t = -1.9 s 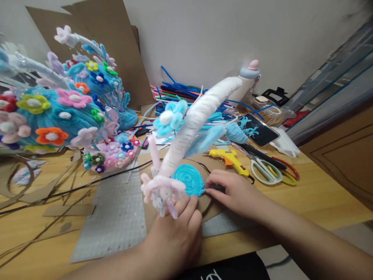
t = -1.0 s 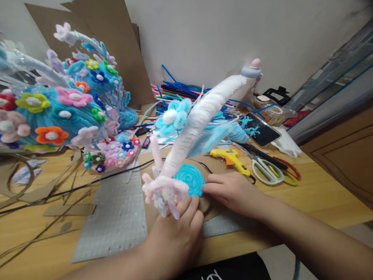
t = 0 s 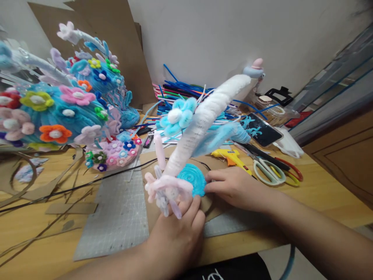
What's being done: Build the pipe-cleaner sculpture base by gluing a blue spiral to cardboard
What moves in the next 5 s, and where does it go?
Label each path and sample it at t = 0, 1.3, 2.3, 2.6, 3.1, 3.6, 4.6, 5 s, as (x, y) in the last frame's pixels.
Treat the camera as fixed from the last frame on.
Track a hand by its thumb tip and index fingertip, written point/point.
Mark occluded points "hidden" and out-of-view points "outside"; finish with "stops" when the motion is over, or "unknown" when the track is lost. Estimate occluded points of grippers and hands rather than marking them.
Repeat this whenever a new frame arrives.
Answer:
pipe-cleaner sculpture on round cardboard base: (189, 178) (191, 178) (188, 183) (188, 182) (189, 181) (191, 186) stops
blue pipe cleaner strand: (290, 261) (288, 260) hidden hidden hidden (211, 199) (209, 202) (209, 202)
left hand: (198, 220)/(198, 216) (205, 238)/(206, 233) (163, 227)/(160, 202) (159, 230)/(155, 203) (166, 230)/(157, 196) (166, 208)/(161, 176) (180, 215)/(186, 196) (176, 216)/(184, 197)
right hand: (211, 189)/(208, 195) (208, 186)/(211, 187) (209, 185)/(211, 185) (210, 185)/(209, 176) (209, 185)/(201, 169) (205, 197)/(201, 174) (201, 200)/(202, 177) (201, 200)/(202, 177)

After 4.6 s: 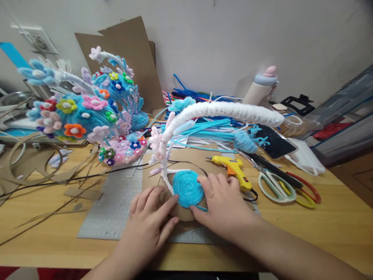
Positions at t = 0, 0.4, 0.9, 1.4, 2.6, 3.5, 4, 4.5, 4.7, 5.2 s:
yellow hot glue gun: (233, 167) (233, 167) (233, 167) (233, 167) (233, 167) (233, 167) (246, 155) (235, 208) (229, 216) (224, 218)
blue pipe cleaner strand: (202, 208) (201, 208) (202, 209) (202, 209) (219, 235) (215, 249) stops
left hand: (170, 214)/(178, 198) (166, 215)/(176, 198) (170, 221)/(183, 205) (177, 223)/(184, 209) (177, 219)/(186, 207) (176, 222)/(187, 207) stops
right hand: (193, 205)/(199, 182) (193, 204)/(198, 182) (193, 204)/(198, 182) (193, 203)/(199, 183) (211, 209)/(212, 206) (240, 179)/(237, 182) (241, 169)/(243, 165) (226, 216)/(228, 212) (219, 223)/(228, 224) (212, 224)/(228, 226)

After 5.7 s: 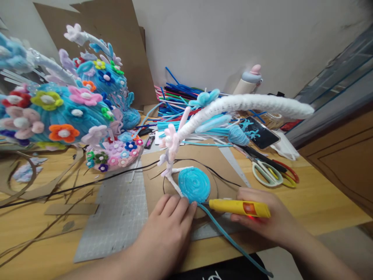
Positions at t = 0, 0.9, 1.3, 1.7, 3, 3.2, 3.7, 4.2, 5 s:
yellow hot glue gun: (241, 208) (246, 197) (249, 199) (241, 205) (245, 185) (248, 189) (244, 185) (240, 176) (239, 178)
right hand: (229, 215)/(244, 216) (236, 203)/(251, 204) (239, 205)/(246, 204) (232, 214)/(242, 212) (238, 192)/(252, 194) (240, 196)/(250, 197) (235, 192)/(250, 193) (231, 183)/(240, 184) (231, 184)/(243, 187)

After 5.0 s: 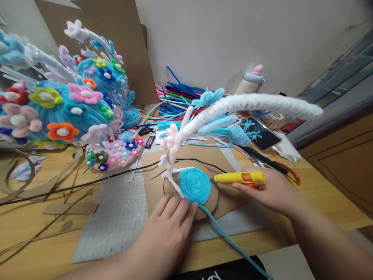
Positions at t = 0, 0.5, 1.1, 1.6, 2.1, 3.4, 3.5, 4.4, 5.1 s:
yellow hot glue gun: (241, 179) (235, 172) (225, 164) (226, 165) (222, 163) (219, 163) (219, 163) (225, 155) (227, 154)
blue pipe cleaner strand: (230, 241) (230, 241) (230, 241) (230, 241) (230, 241) (230, 241) (230, 241) (230, 241) (221, 212)
right hand: (232, 185)/(244, 188) (227, 178)/(238, 181) (217, 171)/(227, 171) (218, 171)/(231, 173) (214, 170)/(224, 170) (211, 170)/(223, 171) (211, 168)/(222, 168) (229, 154)/(231, 149) (237, 218)/(224, 219)

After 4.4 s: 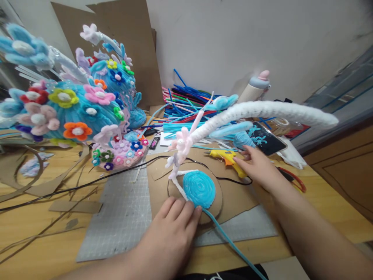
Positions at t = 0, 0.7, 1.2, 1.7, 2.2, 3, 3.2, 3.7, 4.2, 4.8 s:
pipe-cleaner sculpture on round cardboard base: (197, 189) (197, 188) (197, 188) (198, 189) (200, 188) (202, 185) (202, 183) (200, 181) stops
yellow hot glue gun: (230, 159) (237, 157) stops
blue pipe cleaner strand: (233, 246) (227, 217) (223, 200) (219, 194) (219, 193) (219, 187) (218, 186) (216, 177) (257, 161) (250, 151)
left hand: (194, 227)/(202, 209) (197, 229)/(202, 213) (197, 231)/(201, 217) (199, 230)/(204, 215) (208, 228)/(214, 210) (225, 218)/(220, 198) (218, 206)/(219, 198) (212, 199)/(214, 200) stops
right hand: (235, 158)/(236, 153) (243, 223)/(229, 224) (230, 196)/(229, 201) (224, 188)/(223, 192) (222, 186)/(223, 190) (221, 184)/(220, 188) (221, 181)/(218, 185) (218, 174)/(217, 175) (214, 166)/(212, 168) (204, 163)/(203, 161)

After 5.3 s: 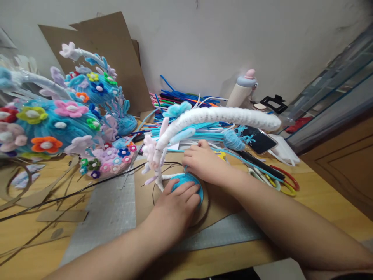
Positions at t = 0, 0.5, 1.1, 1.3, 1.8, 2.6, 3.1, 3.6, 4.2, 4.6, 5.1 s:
pipe-cleaner sculpture on round cardboard base: (184, 185) (188, 192) (188, 194) stops
blue pipe cleaner strand: (230, 152) (229, 152) (221, 143) (205, 141) (208, 142) (207, 144) (207, 144) (209, 143) stops
left hand: (195, 204)/(201, 202) (183, 185)/(189, 172) (183, 160)/(183, 148) (185, 166)/(179, 148) (181, 183)/(188, 164) (178, 185)/(188, 169) (178, 184)/(188, 168) (179, 184)/(188, 168) (182, 179)/(194, 165) stops
right hand: (186, 165)/(186, 167) (183, 167)/(187, 169) (185, 166)/(184, 156) (186, 167)/(187, 162) (187, 168)/(188, 168) (194, 171)/(192, 172) (200, 165)/(203, 166) (203, 178)/(197, 178) (204, 179)/(198, 180) (204, 179)/(198, 180) (200, 181)/(194, 183)

